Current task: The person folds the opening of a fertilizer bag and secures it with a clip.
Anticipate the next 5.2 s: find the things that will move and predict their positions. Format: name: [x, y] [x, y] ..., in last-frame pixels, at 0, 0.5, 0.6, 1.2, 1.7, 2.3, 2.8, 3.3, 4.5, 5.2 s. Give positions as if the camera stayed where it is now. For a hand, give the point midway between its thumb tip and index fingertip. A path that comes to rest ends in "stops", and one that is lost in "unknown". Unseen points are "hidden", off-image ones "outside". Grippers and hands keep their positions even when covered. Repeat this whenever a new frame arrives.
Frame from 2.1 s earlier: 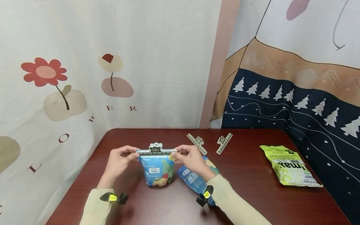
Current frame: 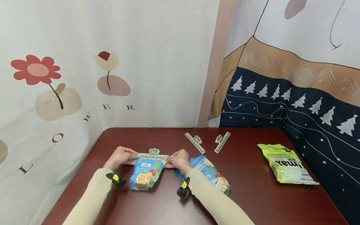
blue fertilizer bag: [206, 176] [206, 176] [206, 176] [206, 176] [206, 176] [206, 176] [210, 177] [211, 178] [212, 170] [215, 164]
left hand: [133, 157] [133, 156] [133, 153] [142, 144] [159, 155] [176, 177] [179, 182] [180, 181] [178, 166] [183, 155]
right hand: [161, 160] [162, 161] [162, 161] [168, 154] [184, 150] [200, 155] [200, 158] [200, 158] [206, 150] [216, 149]

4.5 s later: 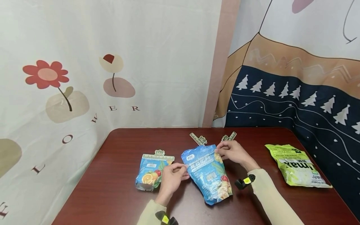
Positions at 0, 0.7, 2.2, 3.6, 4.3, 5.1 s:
blue fertilizer bag: [208, 174] [209, 168] [205, 161] [207, 165] [207, 168] [210, 173]
left hand: [183, 167] [187, 156] [182, 152] [187, 156] [188, 156] [202, 158]
right hand: [211, 151] [221, 149] [222, 152] [217, 155] [215, 155] [204, 158]

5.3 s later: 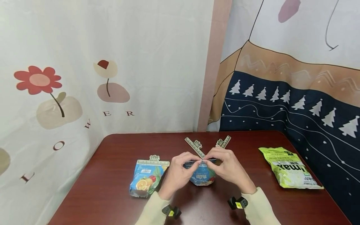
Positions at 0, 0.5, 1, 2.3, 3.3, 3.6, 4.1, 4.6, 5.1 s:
left hand: [197, 161] [195, 161] [192, 162] [184, 161] [181, 161] [179, 162] [179, 161] [177, 160] [179, 153]
right hand: [199, 162] [199, 162] [201, 162] [208, 161] [210, 160] [213, 159] stops

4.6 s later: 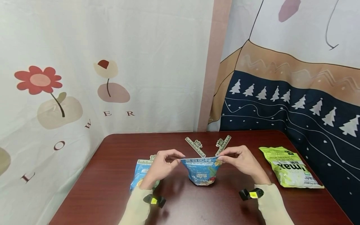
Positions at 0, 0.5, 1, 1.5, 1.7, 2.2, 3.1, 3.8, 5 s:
left hand: [177, 160] [180, 153] [186, 151] [193, 147] [195, 146] [196, 146] [192, 144] [191, 146] [179, 140]

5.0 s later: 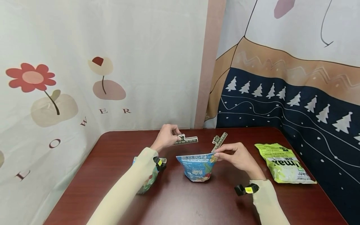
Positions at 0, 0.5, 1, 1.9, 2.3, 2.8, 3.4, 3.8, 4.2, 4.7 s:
white patterned bag clip: [185, 140] [183, 138] [183, 141] [190, 150] [193, 153] [196, 154] [201, 155] [202, 156] [202, 156] [198, 155]
left hand: [175, 138] [172, 136] [169, 140] [176, 150] [179, 152] [182, 153] [185, 154] [187, 154] stops

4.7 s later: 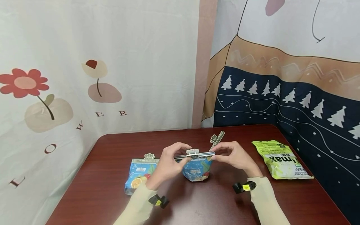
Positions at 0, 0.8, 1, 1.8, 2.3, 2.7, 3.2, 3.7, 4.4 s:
blue fertilizer bag: [197, 169] [196, 168] [196, 169] [194, 169] [194, 172] [194, 174] [195, 176] stops
left hand: [187, 155] [174, 159] [174, 159] [172, 156] [173, 156] [173, 156] [174, 159] [175, 162] [174, 165]

